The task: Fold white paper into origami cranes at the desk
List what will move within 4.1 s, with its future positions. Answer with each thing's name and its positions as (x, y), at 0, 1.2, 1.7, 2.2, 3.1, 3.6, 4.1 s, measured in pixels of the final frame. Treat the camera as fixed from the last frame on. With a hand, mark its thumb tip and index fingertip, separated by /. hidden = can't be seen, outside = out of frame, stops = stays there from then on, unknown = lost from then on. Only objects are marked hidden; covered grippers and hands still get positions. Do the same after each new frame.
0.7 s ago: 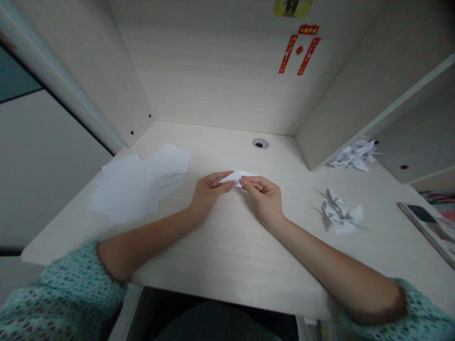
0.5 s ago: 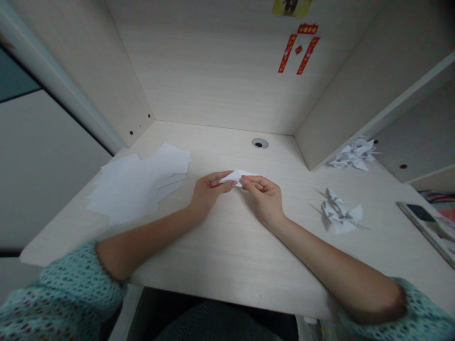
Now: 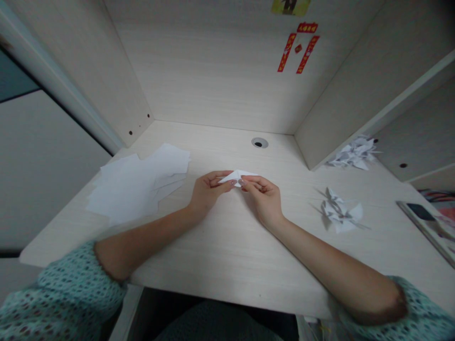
partly folded white paper crane: (237, 176) (244, 175) (247, 175) (247, 175) (240, 190) (232, 176) (234, 176)
left hand: (236, 183)/(233, 173) (235, 184)/(236, 169) (239, 185)/(238, 171) (238, 186)/(239, 172) (239, 187)/(237, 192) (232, 177)/(224, 175) (234, 186)/(225, 161)
right hand: (241, 182)/(242, 179) (252, 176)/(256, 173) (244, 182)/(259, 170) (250, 179)/(260, 170) (246, 183)/(249, 170) (237, 189)/(235, 181) (238, 186)/(238, 176)

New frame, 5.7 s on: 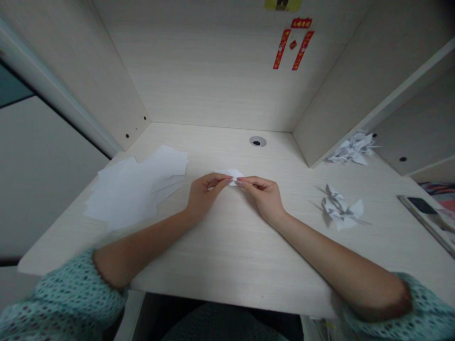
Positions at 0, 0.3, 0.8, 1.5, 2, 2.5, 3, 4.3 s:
left hand: (231, 181)/(232, 179) (233, 184)/(230, 175) (232, 181)/(229, 179) (231, 180)/(228, 178) (230, 181)/(228, 179) (231, 181)/(219, 177) (234, 184)/(213, 178) (233, 183)/(219, 166)
right hand: (239, 183)/(238, 181) (238, 185)/(238, 182) (239, 183)/(238, 179) (241, 182)/(241, 176) (241, 182)/(241, 176) (241, 182)/(242, 178) (239, 184)/(243, 182) (246, 177)/(247, 170)

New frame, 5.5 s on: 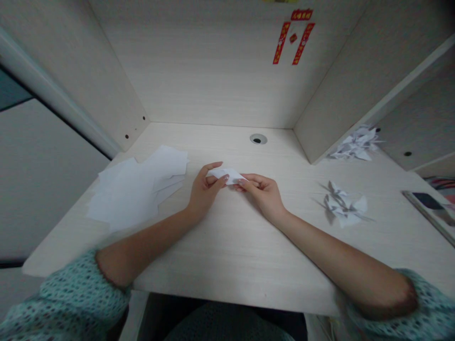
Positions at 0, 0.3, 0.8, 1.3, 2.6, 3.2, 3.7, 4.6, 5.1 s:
left hand: (230, 178)/(222, 165) (228, 173)/(229, 176) (222, 168)/(224, 164) (234, 184)/(216, 153) (233, 181)/(234, 177) (233, 180)/(234, 177) (233, 181)/(232, 175) (231, 177)/(214, 171) (234, 183)/(219, 172)

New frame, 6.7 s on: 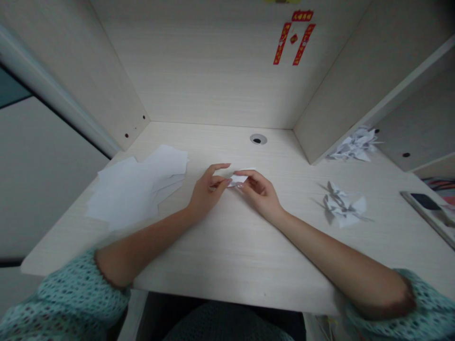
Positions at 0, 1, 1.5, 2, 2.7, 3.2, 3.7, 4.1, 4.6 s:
left hand: (231, 182)/(229, 167) (232, 182)/(232, 181) (233, 182)/(233, 181) (233, 180)/(232, 177) (232, 181)/(232, 178) (233, 182)/(233, 179) (235, 180)/(234, 177) (234, 180)/(232, 176) (232, 179)/(231, 174)
right hand: (238, 185)/(235, 176) (238, 186)/(238, 181) (240, 182)/(238, 181) (241, 184)/(241, 180) (241, 184)/(245, 175) (241, 183)/(240, 180) stops

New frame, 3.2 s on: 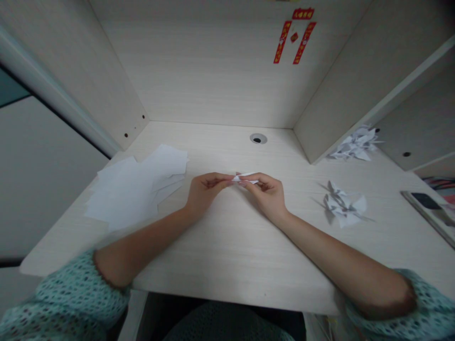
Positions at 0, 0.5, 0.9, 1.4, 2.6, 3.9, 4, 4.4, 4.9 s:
left hand: (233, 182)/(233, 179) (235, 180)/(234, 177) (233, 180)/(232, 176) (232, 179)/(231, 173) (231, 177)/(229, 166) (235, 180)/(233, 176) stops
right hand: (241, 183)/(240, 180) (242, 182)/(241, 180) (241, 181)/(241, 178) (241, 182)/(241, 178) (242, 179)/(242, 176) (240, 181)/(243, 179) (240, 181)/(243, 179) (245, 177)/(255, 175) (242, 179)/(255, 167)

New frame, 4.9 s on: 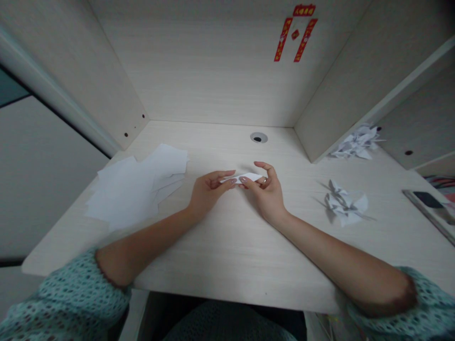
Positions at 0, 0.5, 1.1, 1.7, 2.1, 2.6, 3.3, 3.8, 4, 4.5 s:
partly folded white paper crane: (244, 177) (246, 179) (249, 176) (250, 176) (246, 175) (241, 163) (244, 176) (233, 176) stops
left hand: (237, 181)/(235, 172) (238, 186)/(236, 192) (238, 184)/(236, 189) (238, 182)/(235, 187) (236, 181)/(235, 185) (229, 172)/(230, 178) (236, 180)/(237, 179) (237, 181)/(232, 183) (238, 182)/(235, 182) (236, 183)/(231, 186)
right hand: (243, 178)/(256, 165) (241, 182)/(250, 170) (243, 179)/(256, 169) (246, 176)/(261, 172) (252, 171)/(254, 163) (260, 165)/(250, 161) (248, 175)/(245, 183) (241, 185)/(235, 177) stops

